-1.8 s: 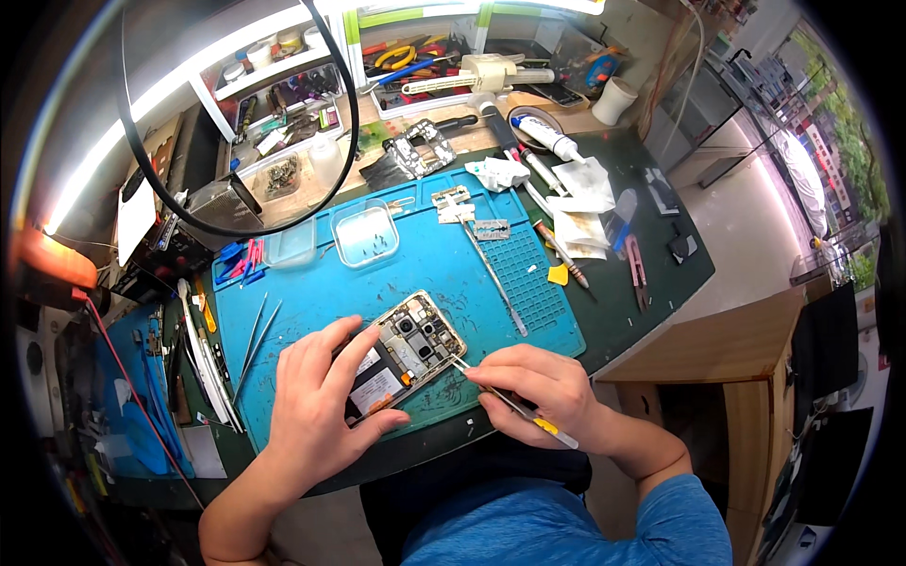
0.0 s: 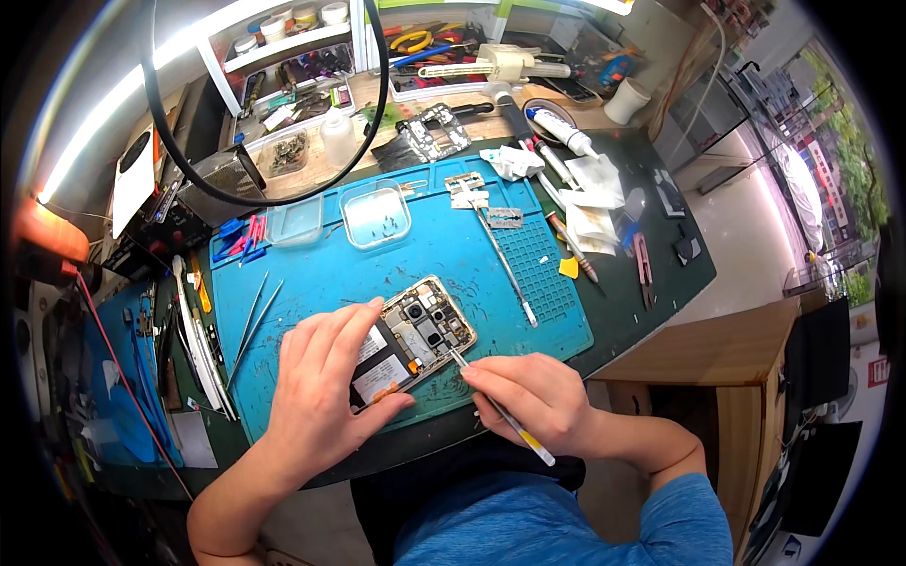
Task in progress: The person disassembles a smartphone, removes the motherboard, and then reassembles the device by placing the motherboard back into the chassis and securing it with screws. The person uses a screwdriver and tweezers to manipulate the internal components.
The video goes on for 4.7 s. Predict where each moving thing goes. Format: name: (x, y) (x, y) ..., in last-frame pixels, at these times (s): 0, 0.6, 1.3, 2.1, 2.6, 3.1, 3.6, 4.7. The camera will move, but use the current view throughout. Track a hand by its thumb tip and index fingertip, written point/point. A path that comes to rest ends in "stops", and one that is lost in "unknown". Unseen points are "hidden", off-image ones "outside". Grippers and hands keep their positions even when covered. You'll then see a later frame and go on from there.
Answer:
opened smartphone: (402, 344) (403, 344) (406, 344) (400, 342) (329, 363) (339, 394) stops
steel tweezers with yellow band: (503, 409) (503, 409) (504, 407) (531, 359) (508, 368) (413, 426) (410, 427) (389, 433)
left hand: (397, 402)/(379, 305) (398, 404)/(378, 303) (398, 403)/(379, 301) (396, 401)/(365, 300) (348, 385)/(347, 332) (368, 414)/(309, 329) (375, 419)/(313, 330) (393, 435)/(311, 332)
right hand: (482, 392)/(468, 370) (478, 402)/(463, 382) (476, 397)/(454, 379) (482, 378)/(472, 362) (448, 379)/(450, 350) (374, 417)/(359, 391) (372, 415)/(359, 391) (388, 427)/(350, 398)

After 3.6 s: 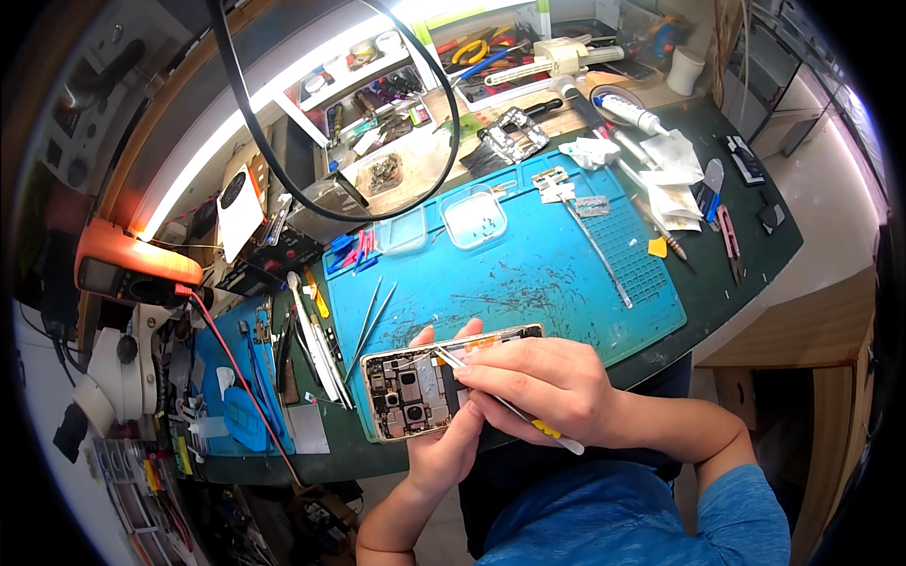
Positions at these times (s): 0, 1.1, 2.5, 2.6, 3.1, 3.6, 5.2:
opened smartphone: (450, 379) (452, 379) (453, 378) (452, 379) (453, 376) (452, 378) (472, 320)
steel tweezers with yellow band: (511, 405) (493, 412) (497, 410) (496, 411) (494, 407) (497, 404) (633, 313)
left hand: (481, 401)/(425, 325) (498, 417)/(422, 327) (493, 423)/(427, 327) (493, 424)/(427, 327) (493, 416)/(430, 326) (491, 417)/(432, 326) (464, 327)/(471, 294)
right hand: (477, 396)/(465, 372) (492, 408)/(458, 380) (481, 400)/(455, 371) (482, 399)/(454, 372) (490, 401)/(452, 374) (492, 393)/(456, 376) (596, 309)/(582, 288)

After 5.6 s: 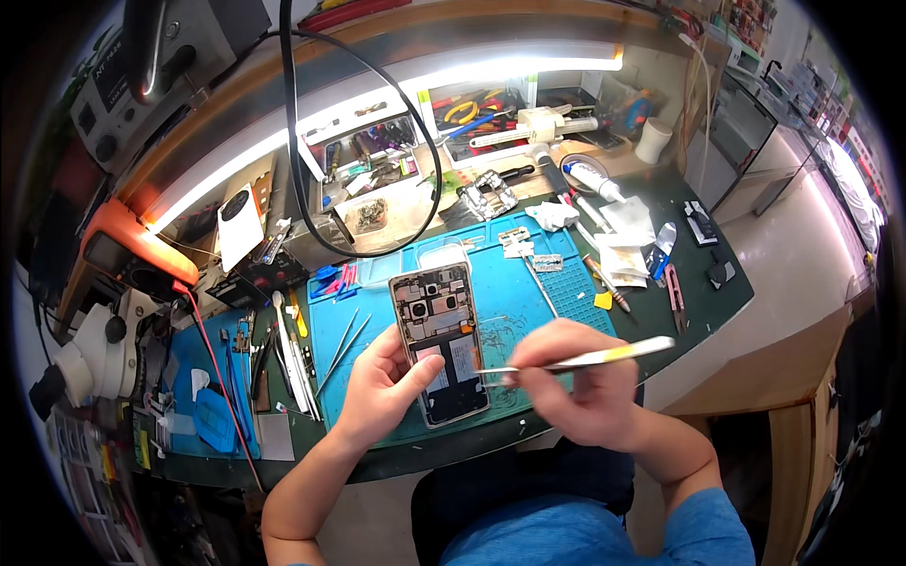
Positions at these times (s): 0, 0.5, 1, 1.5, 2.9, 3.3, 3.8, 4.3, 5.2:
opened smartphone: (440, 344) (427, 358) (422, 358) (422, 358) (427, 357) (424, 361) (427, 351) (453, 360) (452, 362)
steel tweezers with yellow band: (578, 361) (485, 401) (477, 417) (463, 423) (488, 402) (458, 422) (510, 401) (538, 387) (515, 408)
left hand: (439, 361)/(440, 324) (443, 395)/(408, 308) (445, 405)/(394, 315) (442, 404)/(390, 314) (444, 414)/(401, 311) (449, 404)/(391, 315) (430, 398)/(388, 297) (430, 382)/(429, 326) (435, 398)/(439, 331)
right hand: (517, 380)/(512, 366) (448, 394)/(445, 368) (449, 409)/(446, 385) (446, 413)/(438, 387) (457, 395)/(452, 370) (438, 406)/(436, 380) (466, 381)/(472, 350) (503, 357)/(500, 328) (494, 376)/(479, 354)

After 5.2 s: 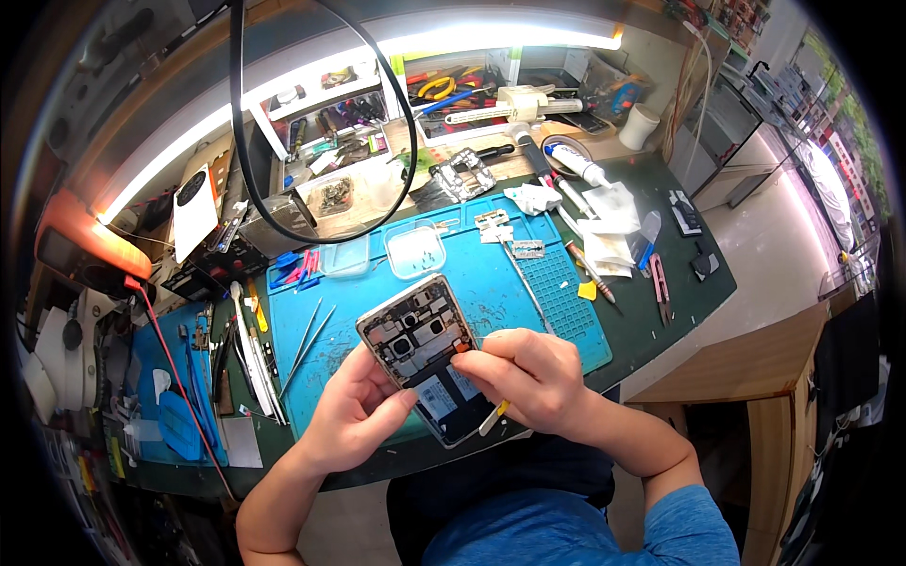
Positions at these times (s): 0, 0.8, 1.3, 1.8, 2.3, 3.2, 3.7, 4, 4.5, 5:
opened smartphone: (429, 361) (429, 362) (416, 361) (404, 365) (419, 368) stops
steel tweezers with yellow band: (498, 409) (502, 421) (577, 355) (560, 307) stops
blue precision screwdriver: hidden hidden hidden hidden hidden hidden hidden (464, 126) (381, 250) (445, 271)
left hand: (410, 399)/(412, 324) (410, 402)/(414, 329) (387, 374)/(387, 319) (378, 335)/(392, 314) (299, 276)/(299, 270) (318, 326)/(321, 278) (308, 313)/(298, 263) (311, 310)/(314, 290) (403, 282)/(409, 263) (418, 341)/(423, 322)
right hand: (474, 374)/(458, 351) (485, 382)/(462, 358) (555, 339)/(542, 304) (594, 284)/(584, 256) (592, 257)/(592, 247) (296, 150)/(289, 121) (319, 136)/(327, 126) (495, 152)/(518, 159) (452, 296)/(456, 244) (421, 310)/(411, 225)

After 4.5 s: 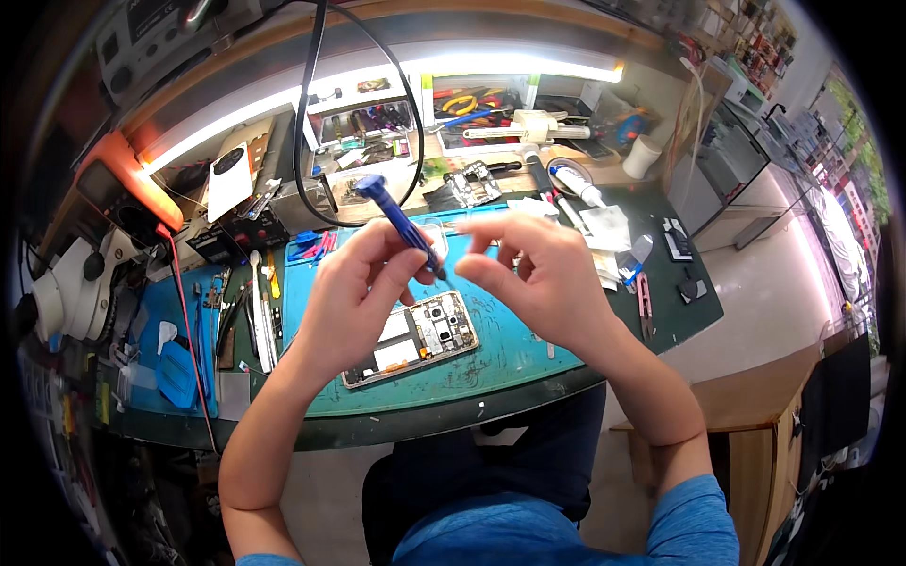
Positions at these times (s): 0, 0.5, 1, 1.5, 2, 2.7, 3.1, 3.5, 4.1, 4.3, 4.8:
blue precision screwdriver: (403, 229) (455, 260) (444, 284) (441, 296) (431, 309) (432, 292) (428, 298) (428, 289) (445, 274) (472, 227) (521, 200)
left hand: (418, 258)/(425, 245) (422, 320)/(429, 304) (430, 324)/(429, 313) (428, 329)/(430, 313) (425, 334)/(424, 317) (425, 331)/(422, 317) (427, 329)/(419, 317) (426, 334)/(420, 319) (432, 325)/(424, 310) (415, 297)/(408, 290) (407, 256)/(408, 245)
right hand: (457, 274)/(466, 233) (429, 286)/(431, 214) (427, 296)/(411, 248) (422, 305)/(409, 258) (434, 304)/(395, 255) (439, 301)/(399, 251) (435, 303)/(399, 255) (435, 302)/(403, 248) (436, 289)/(417, 223) (453, 244)/(457, 170) (515, 211)/(518, 184)

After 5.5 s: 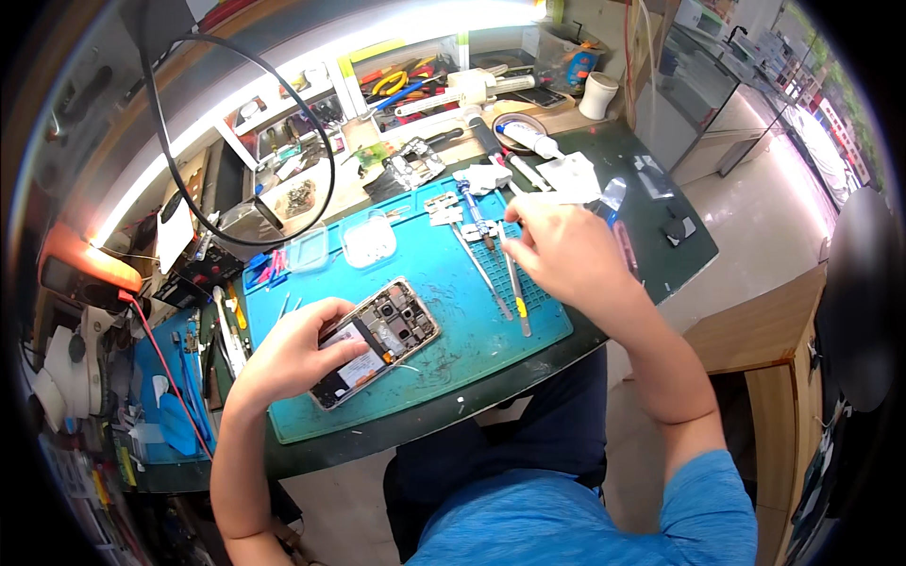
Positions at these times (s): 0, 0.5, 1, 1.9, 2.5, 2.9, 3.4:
opened smartphone: (368, 344) (350, 312) (348, 311) (341, 306) (344, 311) stops
steel tweezers with yellow band: (512, 280) (525, 256) (528, 274) (474, 221) (466, 249) (471, 215) (467, 201)
left hand: (366, 352)/(359, 322) (350, 323)/(350, 286) (346, 329)/(348, 295) (345, 335)/(337, 298) (349, 345)/(342, 307) stops
right hand: (508, 244)/(515, 224) (544, 278)/(539, 269) (529, 269)/(497, 252) (424, 251)/(418, 239) (414, 262)/(410, 248) (421, 239)/(419, 245) (419, 224)/(415, 237)

